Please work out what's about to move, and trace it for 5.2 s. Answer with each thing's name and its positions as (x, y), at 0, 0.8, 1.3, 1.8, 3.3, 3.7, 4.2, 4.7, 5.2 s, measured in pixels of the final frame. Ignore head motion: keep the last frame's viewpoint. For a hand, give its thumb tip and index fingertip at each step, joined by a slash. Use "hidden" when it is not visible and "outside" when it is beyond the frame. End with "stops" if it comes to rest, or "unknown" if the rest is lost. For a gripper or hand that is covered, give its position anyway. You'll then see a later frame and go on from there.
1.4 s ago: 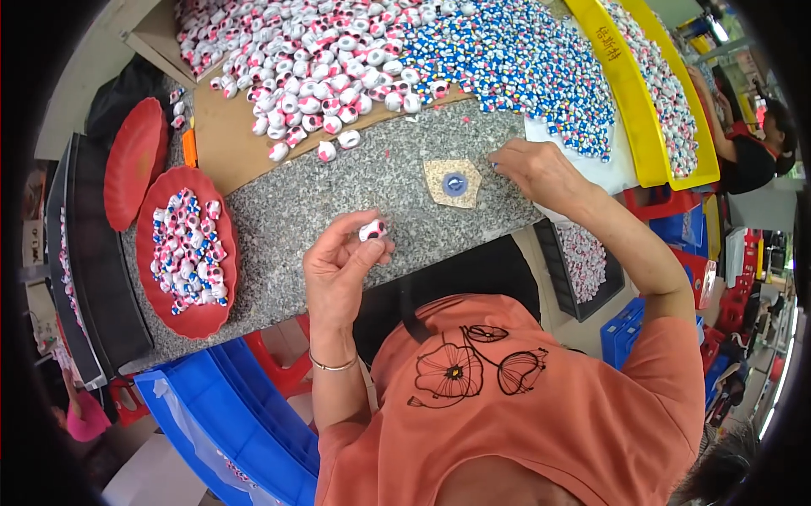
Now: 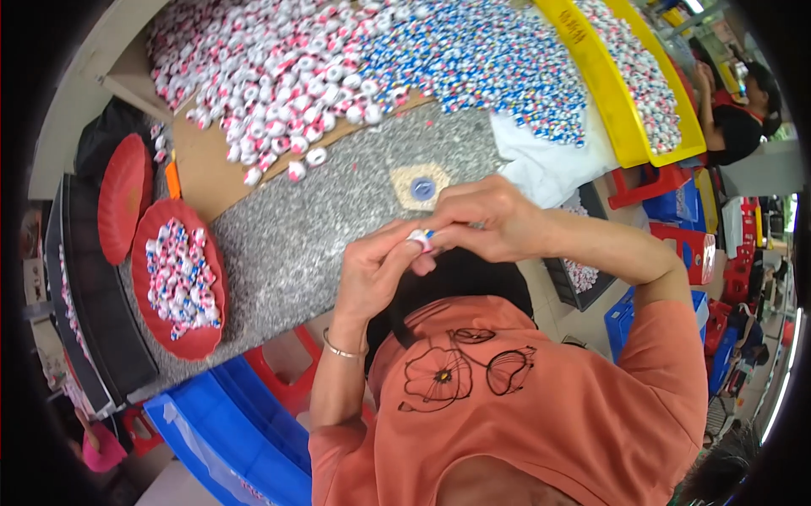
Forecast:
white and pink plastic shell: (297, 170) (297, 170) (292, 168) (358, 235) (429, 231) (183, 272) hidden hidden hidden
small blue and white toy part: hidden hidden hidden (436, 185) (444, 227) hidden hidden hidden hidden
white and pink plastic shell: (252, 177) (252, 177) (252, 177) (252, 177) (252, 177) (252, 177) (258, 173) (351, 240) (392, 211)
left hand: (418, 244)/(430, 224) (247, 230)/(233, 218) (300, 167)/(289, 153) (368, 248)/(355, 218) (419, 235)/(430, 213) (194, 271)/(175, 253) (263, 177)/(249, 169) (358, 256)/(349, 224) (403, 225)/(389, 200)
right hand: (440, 239)/(432, 230) (529, 123)/(516, 114) (490, 138)/(482, 134) (455, 185)/(449, 176) (465, 227)/(453, 220) (538, 124)/(527, 117) (490, 162)/(483, 156) (451, 188)/(432, 181) (438, 189)/(429, 181)

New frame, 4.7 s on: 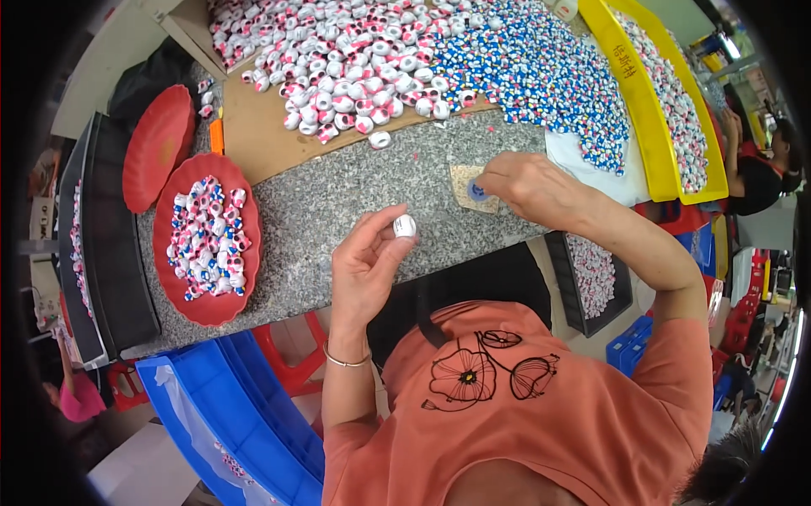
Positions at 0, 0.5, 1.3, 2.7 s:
white and pink plastic shell: (404, 226) (446, 206) (483, 228) hidden
small blue and white toy part: (478, 188) (480, 185) (497, 226) hidden
left hand: (409, 243)/(405, 210) (454, 220)/(445, 194) (477, 231)/(492, 213) (371, 159)/(357, 142)
right hand: (504, 193)/(487, 184) (494, 192)/(486, 183) (513, 226)/(506, 209) (545, 172)/(530, 164)

